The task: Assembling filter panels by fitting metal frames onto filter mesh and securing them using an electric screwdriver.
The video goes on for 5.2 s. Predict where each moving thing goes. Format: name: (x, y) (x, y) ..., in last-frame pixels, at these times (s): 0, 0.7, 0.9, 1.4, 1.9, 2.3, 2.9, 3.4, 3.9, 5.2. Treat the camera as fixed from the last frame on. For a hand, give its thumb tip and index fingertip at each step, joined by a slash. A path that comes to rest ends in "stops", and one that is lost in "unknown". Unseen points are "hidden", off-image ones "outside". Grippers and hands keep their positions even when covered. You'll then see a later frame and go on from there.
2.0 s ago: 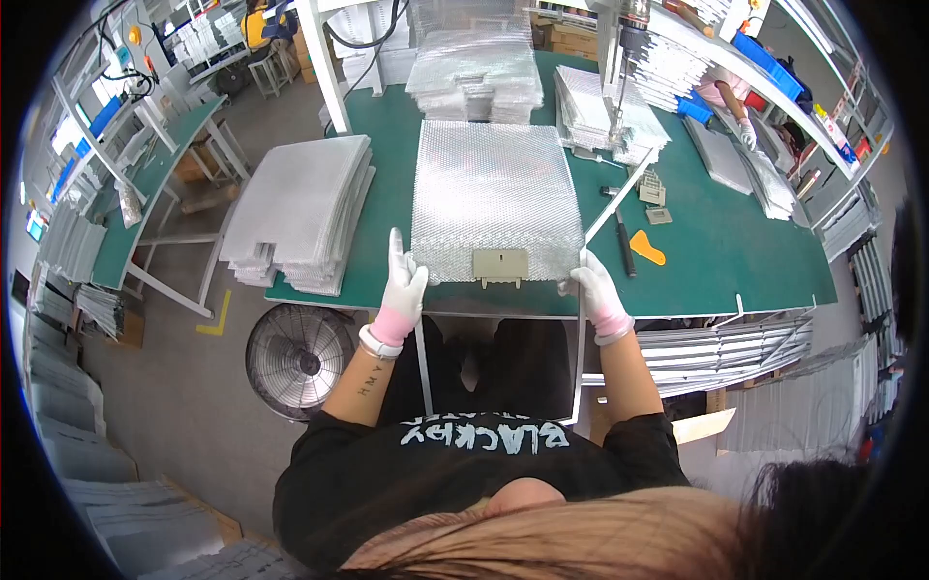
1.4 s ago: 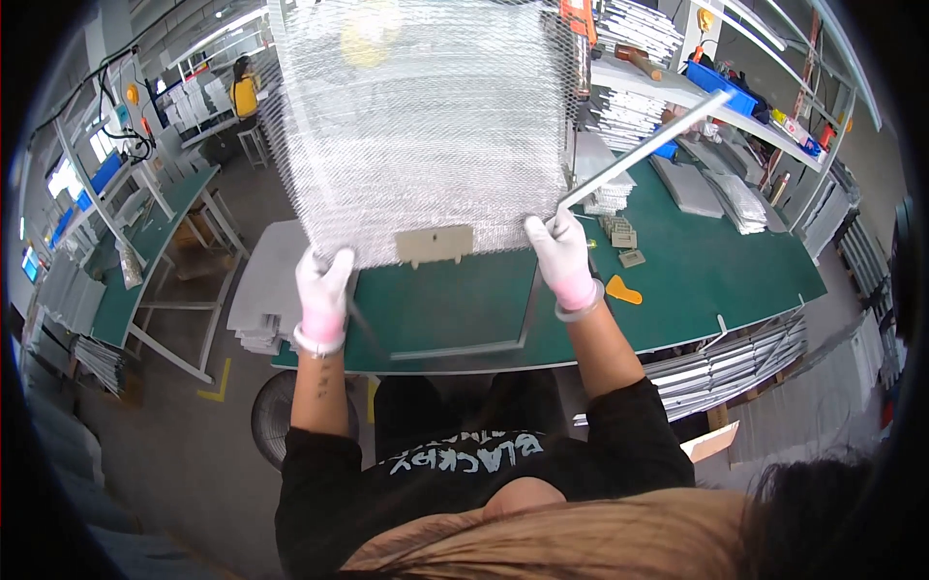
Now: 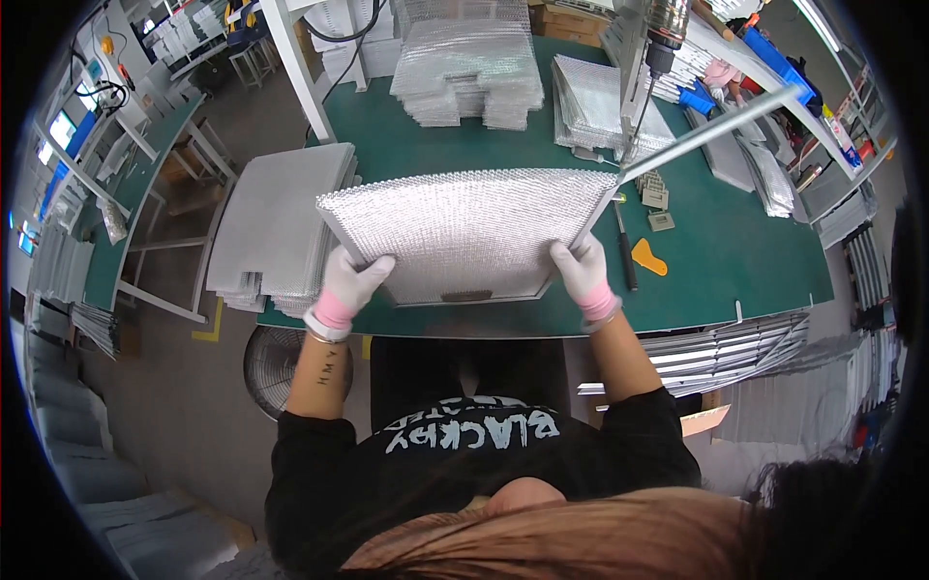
silver filter mesh panel: (467, 232) (483, 370) (478, 385) (480, 361) (471, 322) (466, 357) (464, 247) (467, 243) (460, 247) (433, 249)
metal filter frame: (578, 239) (566, 315) (566, 323) (562, 299) (547, 271) (556, 299) (546, 253) (556, 261) (562, 258) (396, 191)
left hand: (387, 260)/(388, 238) (355, 397)/(409, 398) (460, 344)/(478, 309) (406, 298)/(448, 315) (348, 385)/(367, 371) (392, 322)/(407, 310) (364, 254)/(360, 246) (355, 235)/(354, 229) (353, 237)/(354, 228) (353, 209)/(322, 190)
right hand: (557, 244)/(555, 221) (597, 408)/(598, 398) (595, 421)/(599, 409) (605, 379)/(601, 356) (603, 316)/(593, 322) (618, 347)/(605, 350) (577, 227)/(580, 202) (565, 209)/(676, 174) (583, 216)/(571, 177) (491, 208)/(429, 187)

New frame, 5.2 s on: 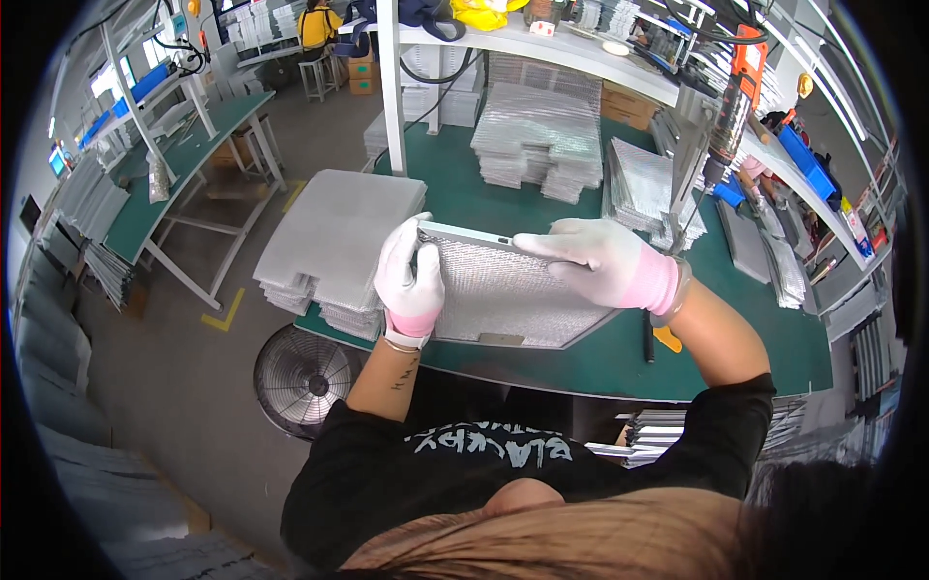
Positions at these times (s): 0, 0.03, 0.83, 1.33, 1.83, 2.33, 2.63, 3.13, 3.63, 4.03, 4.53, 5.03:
silver filter mesh panel: (508, 293) (507, 293) (518, 277) (511, 260) (520, 266) (516, 266) (519, 276) (525, 270) (524, 263) (514, 261) (521, 258) (522, 261)
metal filter frame: (486, 238) (486, 238) (534, 227) (523, 232) (534, 233) (529, 233) (528, 252) (537, 239) (536, 227) (525, 225) (535, 227) (537, 225)
small black-handled mallet: (649, 331) (649, 331) (649, 331) (664, 309) (673, 325) (692, 319) (637, 326) (641, 337) stops
orange electric screwdriver with gray screw feeder: (730, 116) (730, 116) (730, 116) (730, 116) (730, 116) (730, 116) (730, 116) (723, 145) (769, 189) (760, 199) (708, 226) (708, 216)
left hand: (437, 244)/(417, 220) (435, 244)/(417, 220) (411, 223)/(408, 203) (608, 301)/(629, 287) (629, 300)/(609, 285) (629, 299)/(605, 294) (627, 316)/(602, 316) (632, 299)/(611, 302) (640, 295)/(622, 295) (635, 295)/(617, 293) (637, 304)/(642, 282) (628, 298)/(629, 281)
right hand: (564, 268)/(522, 240) (564, 268)/(521, 241) (654, 269)/(660, 248) (656, 338)/(664, 317) (693, 386)/(698, 342) (687, 378)/(694, 331) (639, 354)/(645, 324) (747, 81)/(739, 78) (809, 115)/(791, 105) (768, 169)/(745, 158) (750, 196)/(727, 170) (753, 191)/(725, 166)

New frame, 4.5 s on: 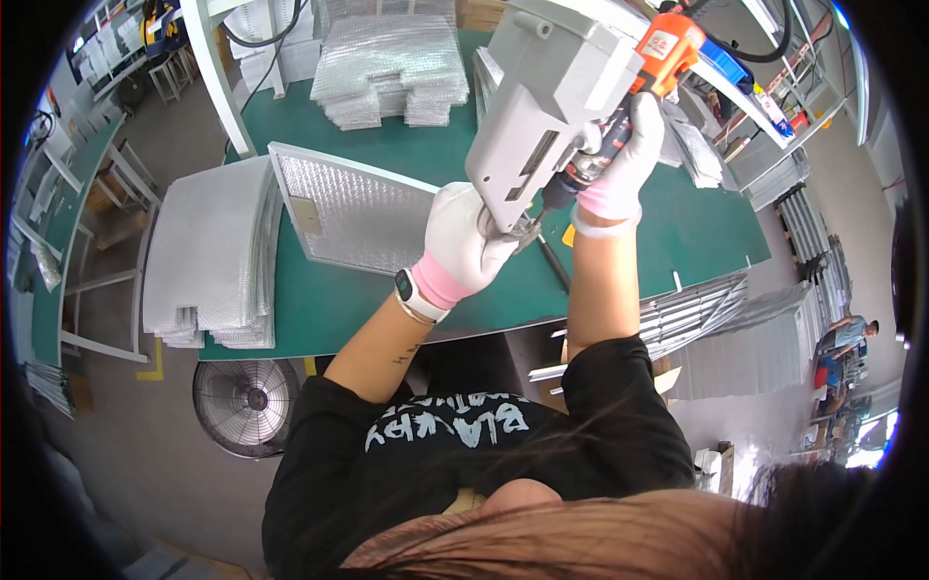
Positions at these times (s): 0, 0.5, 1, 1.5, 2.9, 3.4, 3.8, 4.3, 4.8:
metal filter frame: (385, 173) (387, 168) (390, 180) (398, 169) (402, 174) (397, 172) (397, 173) (396, 177) (385, 191)
orange electric screwdriver with gray screw feeder: (610, 123) (606, 111) (624, 113) (626, 134) (652, 127) (613, 143) (613, 155) (662, 125) (683, 108)
left hand: (535, 232)/(535, 204) (523, 225)/(520, 204) (515, 235)/(521, 213) (483, 210)/(507, 199) (503, 219)/(503, 208) (499, 222)/(508, 208) (508, 223)/(507, 212) (510, 226)/(510, 215) (528, 232)/(504, 231)
right hand: (662, 82)/(625, 54) (665, 75)/(621, 49) (691, 70)/(648, 55) (678, 102)/(638, 73) (702, 88)/(653, 84) (664, 109)/(629, 86) (653, 121)/(629, 100) (710, 86)/(675, 74) (747, 58)/(709, 9)

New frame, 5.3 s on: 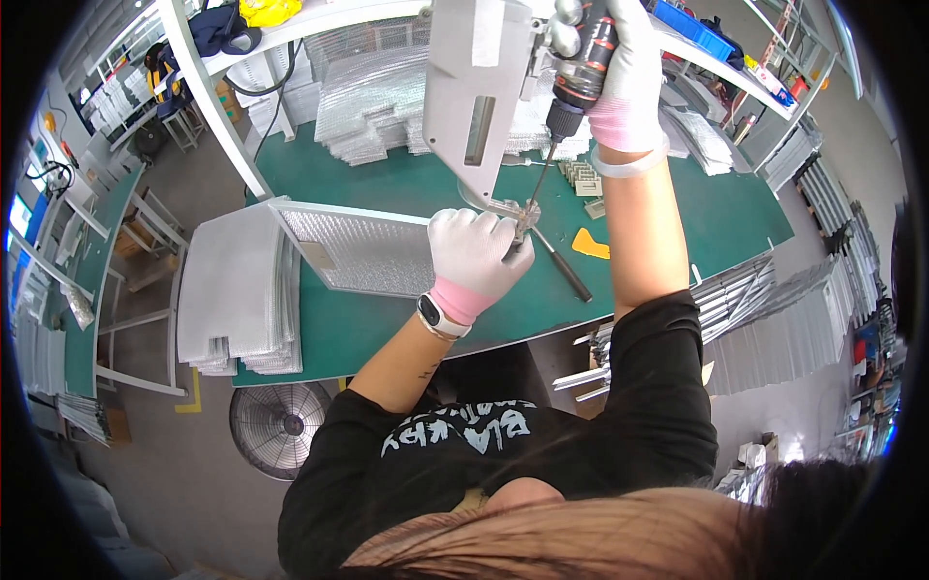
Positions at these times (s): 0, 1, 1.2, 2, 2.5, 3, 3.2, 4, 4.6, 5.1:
silver filter mesh panel: (385, 252) (376, 237) (379, 237) (401, 266) (409, 340) (463, 382) stops
metal filter frame: (389, 215) (353, 198) (317, 185) (379, 218) (477, 317) (524, 343) stops
orange electric screwdriver with gray screw feeder: (581, 58) (510, 87) (495, 68) (551, 81) (551, 80) (522, 190) (555, 157) (571, 154) (576, 154) (559, 176)
left hand: (514, 237)/(510, 234) (521, 244)/(519, 233) (521, 242)/(518, 232) (515, 262)/(510, 250) (398, 434)/(402, 422) (428, 290)/(442, 246) (441, 279)/(466, 244) (459, 272)/(486, 247) (443, 273)/(478, 252) (451, 291)/(472, 259)
right hand: outside (538, 35)/(455, 31) (540, 34)/(449, 41) (594, 18)/(535, 6) (594, 14)/(554, 7) (539, 160)/(519, 113) (571, 129)/(545, 90) (600, 121)/(575, 88) (619, 115)/(584, 78) (602, 143)/(565, 108)

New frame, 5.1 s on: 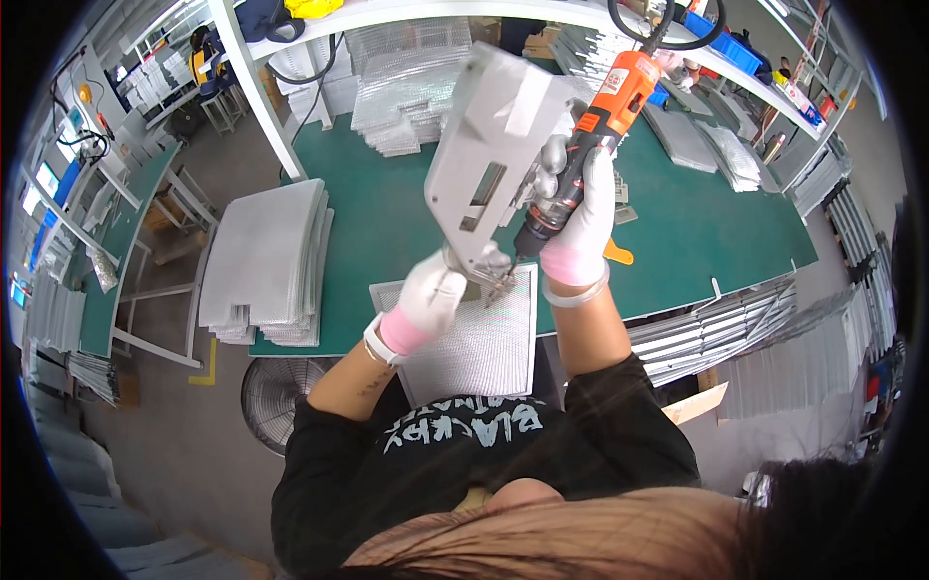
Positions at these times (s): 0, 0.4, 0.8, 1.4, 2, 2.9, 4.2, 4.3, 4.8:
orange electric screwdriver with gray screw feeder: (570, 167) (582, 141) (597, 119) (546, 163) (556, 131) (570, 131) (572, 149) (571, 153) (587, 202)
left hand: (464, 274)/(489, 247) (454, 277)/(482, 250) (449, 288)/(475, 266) (487, 178)/(445, 78) (502, 100)/(466, 32) (499, 100)/(466, 33) (491, 134)/(464, 67) (489, 138)/(461, 71) (541, 292)/(549, 212)
right hand: (610, 136)/(579, 104) (622, 117)/(588, 84) (644, 84)/(604, 60) (567, 141)/(545, 110) (596, 88)/(570, 76) (596, 95)/(573, 88) (605, 117)/(578, 93) (606, 125)/(574, 99) (626, 185)/(553, 158)

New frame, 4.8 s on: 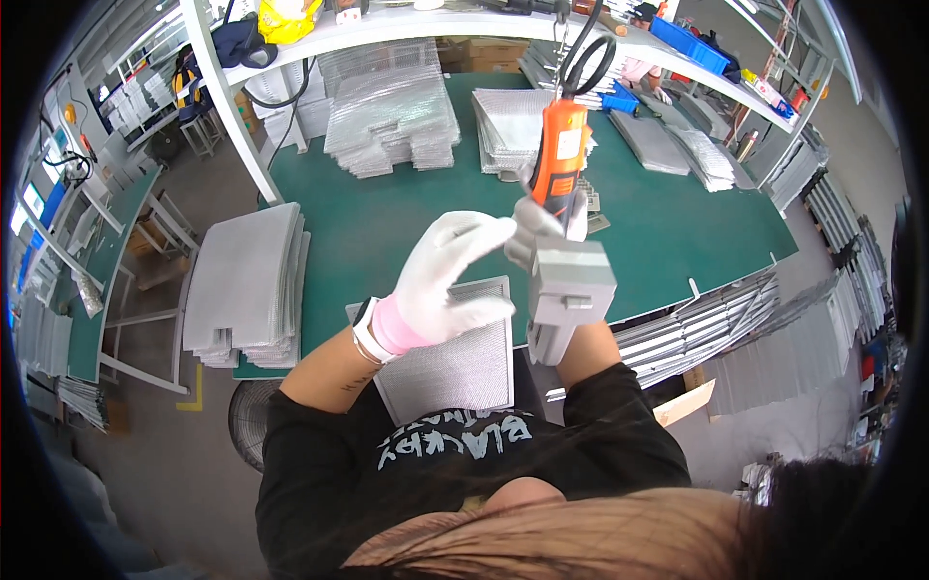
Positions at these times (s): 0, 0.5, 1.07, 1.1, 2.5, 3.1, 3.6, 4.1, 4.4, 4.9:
orange electric screwdriver with gray screw feeder: (552, 210) (544, 229) (542, 220) (539, 221) (520, 208) (531, 244) (529, 240) (524, 230) (531, 244) (530, 218)
left hand: (507, 299)/(509, 221) (536, 330)/(548, 293) (530, 299)/(538, 296) (531, 298)/(537, 294) (629, 254)/(642, 243) (521, 345)/(546, 295) (504, 324)/(530, 297) (524, 318)/(536, 277) (540, 337)/(544, 297) (495, 279)/(535, 260)
right hand: (590, 190)/(516, 170) (570, 217)/(504, 207) (568, 220)/(498, 202) (567, 217)/(498, 199) (559, 231)/(498, 250) (560, 247)/(483, 230) (584, 250)/(551, 234) (548, 331)/(527, 361) (537, 343)/(538, 348) (537, 309)/(537, 328)

